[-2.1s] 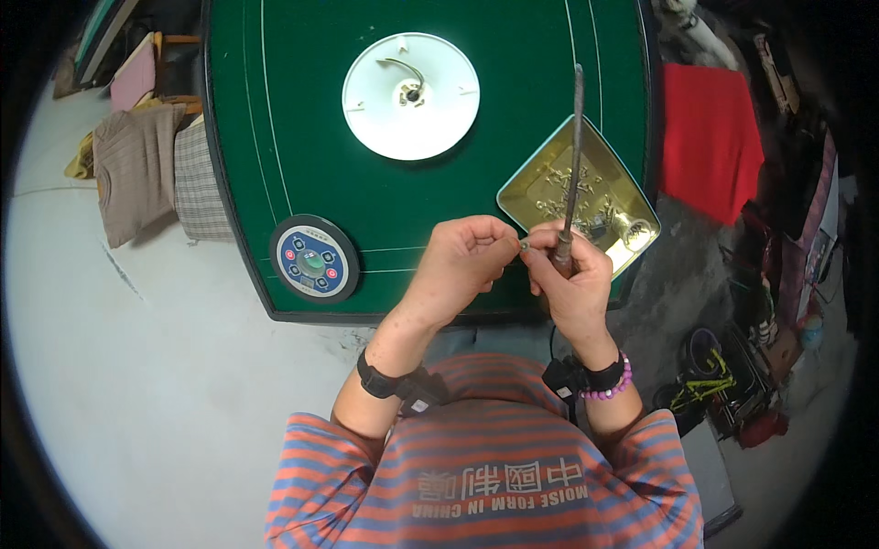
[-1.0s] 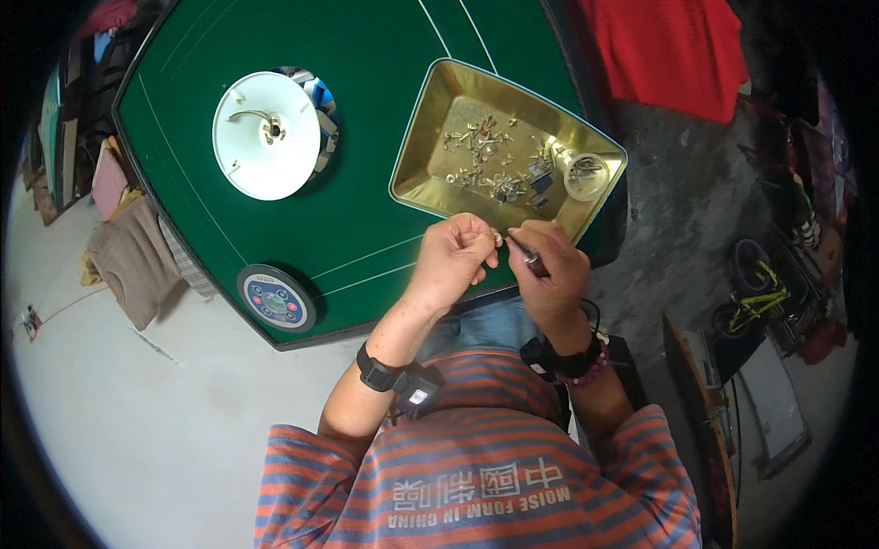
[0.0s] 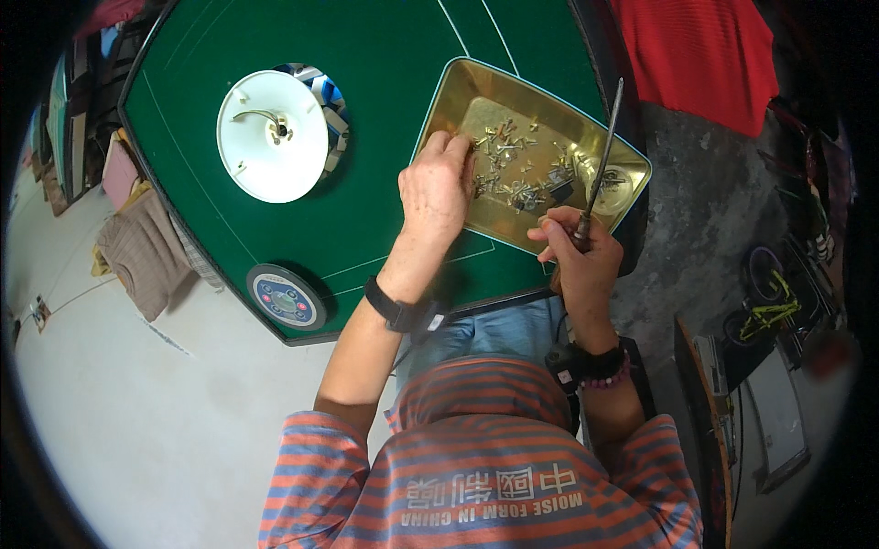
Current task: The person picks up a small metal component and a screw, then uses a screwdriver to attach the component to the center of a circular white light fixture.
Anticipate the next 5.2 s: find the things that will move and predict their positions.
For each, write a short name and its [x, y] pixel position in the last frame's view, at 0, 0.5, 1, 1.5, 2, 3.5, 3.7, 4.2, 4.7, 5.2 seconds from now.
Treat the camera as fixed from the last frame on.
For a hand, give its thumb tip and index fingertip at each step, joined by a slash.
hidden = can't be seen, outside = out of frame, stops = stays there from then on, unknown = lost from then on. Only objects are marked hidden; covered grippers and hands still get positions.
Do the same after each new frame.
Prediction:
long screwdriver with wooden handle: [597, 183] [602, 165] [553, 162] [352, 146] [336, 150] [637, 241] [637, 234] [631, 220] [622, 208] [582, 196]
small metal washer: [541, 220] [540, 203] [503, 201] [332, 217] [324, 231] [578, 266] [578, 261] [574, 248] [561, 242] [526, 232]
small metal screw: hidden hidden [463, 205] [325, 233] [325, 235] hidden hidden hidden hidden hidden
small metal screw: hidden hidden hidden hidden hidden hidden hidden hidden [465, 175] [475, 221]
left hand: [471, 155]/[469, 146] [469, 160]/[475, 146] [457, 214]/[450, 210] [321, 235]/[320, 227] [320, 241]/[324, 234] [467, 179]/[464, 176] [458, 157]/[453, 151] [462, 162]/[454, 152] [457, 175]/[454, 169] [466, 219]/[474, 222]
right hand: [550, 219]/[547, 212] [549, 203]/[551, 199] [508, 199]/[513, 190] [335, 213]/[339, 200] [326, 231]/[330, 213] [581, 273]/[584, 265] [582, 268]/[583, 261] [578, 255]/[578, 248] [567, 244]/[570, 236] [531, 233]/[534, 226]

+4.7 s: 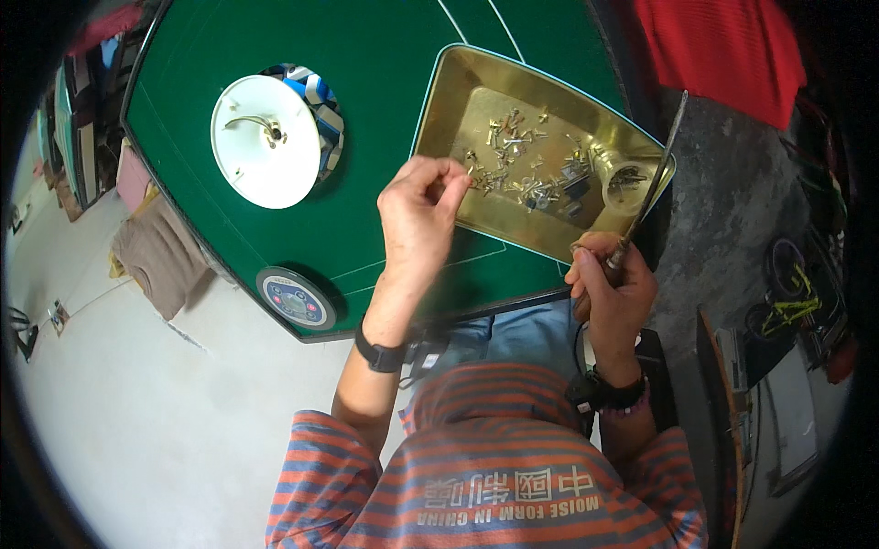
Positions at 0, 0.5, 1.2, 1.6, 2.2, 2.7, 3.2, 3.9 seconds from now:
long screwdriver with wooden handle: [643, 210] [598, 196] [588, 189] [594, 188] [596, 189] [599, 192] [606, 192] [600, 177]
small metal washer: [574, 247] [536, 237] [533, 231] [538, 229] [542, 230] [546, 231] [552, 230] [524, 228]
small metal screw: [470, 173] [480, 224] hidden hidden hidden hidden hidden hidden
left hand: [461, 174]/[458, 167] [470, 222]/[480, 225] [465, 200]/[457, 193] [478, 195]/[469, 186] [487, 191]/[477, 183] [493, 186]/[479, 182] [516, 202]/[512, 197] [487, 234]/[491, 229]
right hand: [581, 249]/[585, 241] [541, 238]/[544, 230] [540, 232]/[539, 223] [542, 232]/[545, 223] [546, 233]/[549, 224] [552, 235]/[551, 225] [554, 232]/[557, 227] [532, 231]/[537, 217]

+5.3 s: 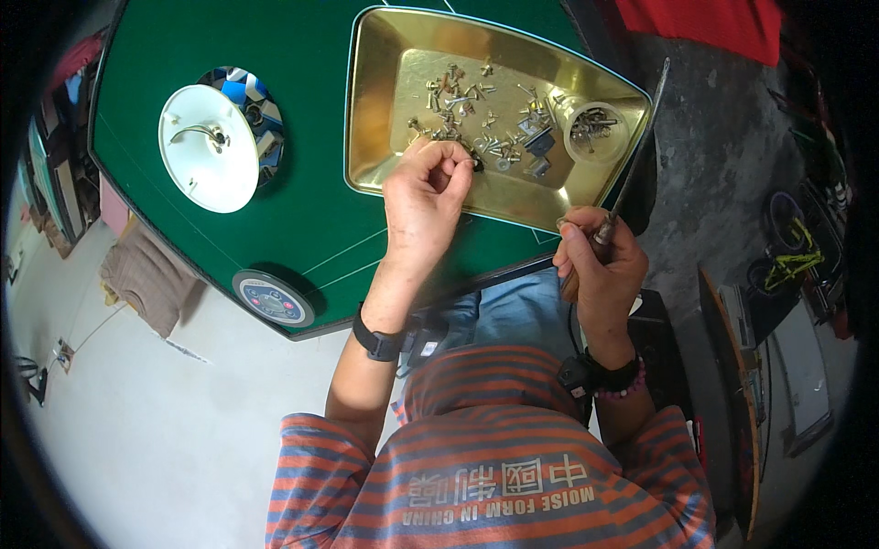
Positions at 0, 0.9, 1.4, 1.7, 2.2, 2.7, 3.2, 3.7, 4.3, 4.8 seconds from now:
long screwdriver with wooden handle: [625, 185] [624, 180] [626, 178] [628, 179] [626, 180] [618, 156] [583, 160] [567, 156] [468, 159] [277, 182]
small metal washer: [563, 222] [560, 218] [563, 218] [565, 218] [562, 219] [524, 211] [484, 223] [480, 229] [436, 239] [292, 233]
small metal screw: hidden hidden hidden hidden hidden [493, 206] [461, 230] [474, 233] [432, 239] [291, 235]
left hand: [462, 163]/[462, 160] [487, 161]/[481, 153] [517, 149]/[513, 138] [496, 151]/[489, 139] [508, 144]/[508, 135] [487, 208]/[488, 193] [441, 233]/[457, 223] [470, 238]/[466, 223] [426, 241]/[419, 237] [294, 234]/[295, 232]
right hand: [568, 223]/[571, 215] [566, 218]/[567, 208] [567, 219]/[568, 209] [570, 220]/[571, 209] [566, 220]/[568, 211] [530, 214]/[536, 200] [489, 229]/[498, 210] [486, 237]/[492, 223] [443, 244]/[434, 233] [292, 244]/[289, 235]

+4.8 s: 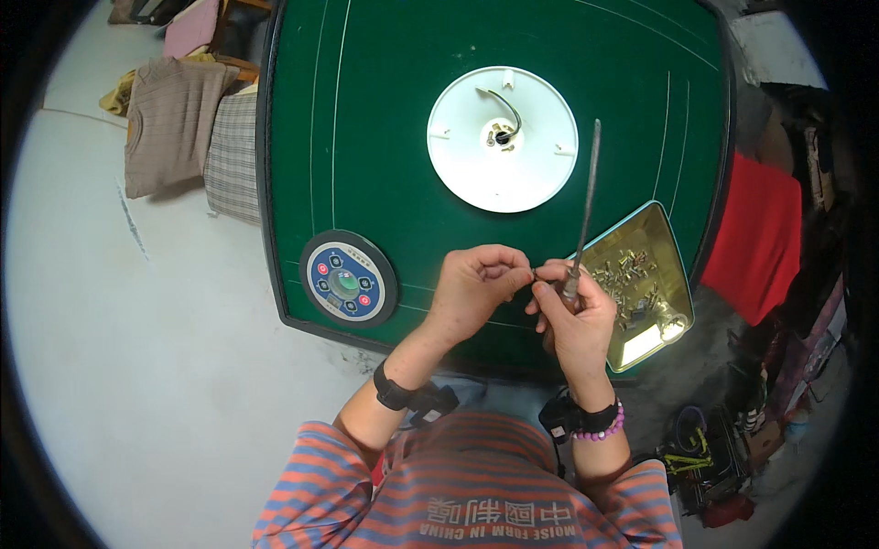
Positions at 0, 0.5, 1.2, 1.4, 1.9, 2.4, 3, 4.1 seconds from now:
long screwdriver with wooden handle: [581, 243] [576, 256] [570, 273] [563, 283] [568, 272] [563, 277] [534, 167] [579, 202]
small metal washer: [534, 273] [504, 208] [505, 202] [504, 199] [502, 203] [500, 197] [517, 213] [540, 249]
small metal screw: [532, 273] [502, 208] [504, 202] [502, 199] [501, 203] [499, 197] [516, 213] [539, 249]
left hand: [524, 272]/[526, 271] [496, 204]/[501, 203] [489, 194]/[502, 195] [491, 196]/[500, 191] [493, 200]/[500, 196] [492, 195]/[497, 189] [508, 212]/[515, 206] [527, 250]/[531, 240]
right hand: [539, 283]/[539, 275] [556, 312]/[558, 289] [553, 327]/[555, 307] [554, 334]/[556, 312] [553, 328]/[556, 309] [550, 332]/[553, 313] [522, 223]/[529, 211] [549, 246]/[543, 236]

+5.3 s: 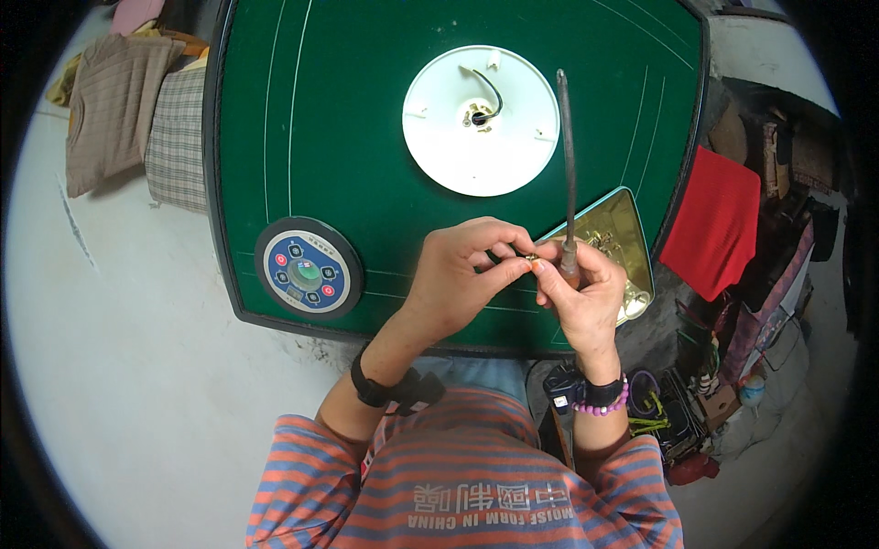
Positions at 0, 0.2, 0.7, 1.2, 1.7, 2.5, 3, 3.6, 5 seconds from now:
long screwdriver with wooden handle: [571, 199] [561, 201] [546, 194] [595, 144] [527, 110] [488, 100] [470, 94] [469, 92] [564, 195]
small metal washer: [532, 257] [534, 253] [534, 234] [499, 204] [471, 188] [463, 186] [440, 187] [452, 182] [396, 210]
small metal screw: [530, 257] [534, 253] [535, 235] [586, 180] [518, 150] [501, 138] hidden hidden [491, 129]
left hand: [522, 264]/[525, 250] [524, 260]/[525, 247] [529, 235]/[530, 228] [494, 207]/[504, 202] [464, 184]/[473, 183] [454, 187]/[459, 178] [433, 183]/[437, 177] [442, 184]/[441, 178] [487, 195]/[502, 202]
right hand: [534, 262]/[535, 251] [537, 257]/[541, 246] [539, 240]/[546, 230] [590, 185]/[595, 179] [526, 154]/[529, 153] [509, 142]/[514, 135] [500, 130]/[509, 126] [501, 128]/[513, 130] [595, 233]/[592, 203]

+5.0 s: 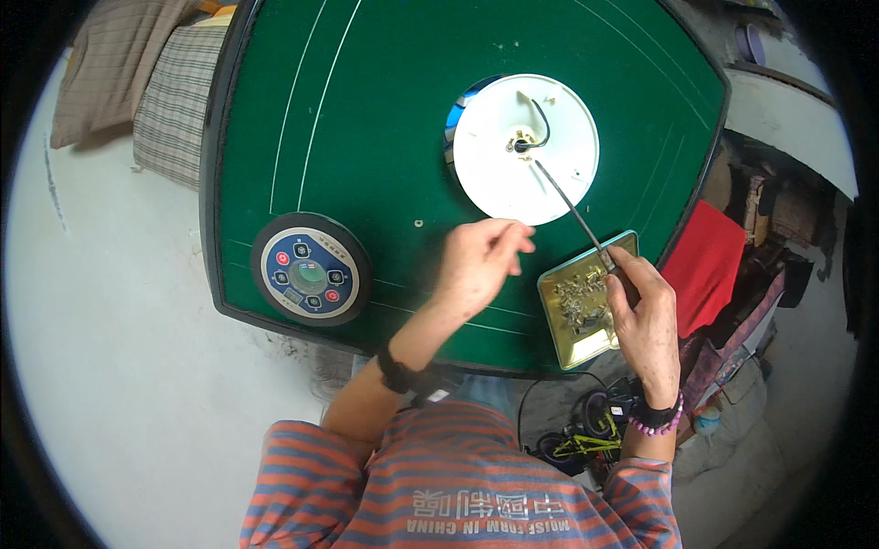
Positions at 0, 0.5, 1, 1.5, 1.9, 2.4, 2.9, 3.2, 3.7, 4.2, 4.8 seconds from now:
long screwdriver with wooden handle: [592, 237] [590, 234] [591, 231] [602, 220] [603, 212] [602, 201] [606, 194] [608, 193] [602, 192] [606, 189] [600, 181]
left hand: [515, 223]/[525, 231] [565, 195]/[584, 215] unknown
right hand: [615, 277]/[616, 249] [616, 274]/[615, 246] [619, 271]/[617, 244] [635, 258]/[647, 223] [644, 242]/[650, 229] [636, 231]/[640, 201] [648, 236]/[657, 194] [645, 221]/[657, 172] [645, 225]/[647, 201] [659, 237]/[653, 198] [644, 210]/[650, 166]

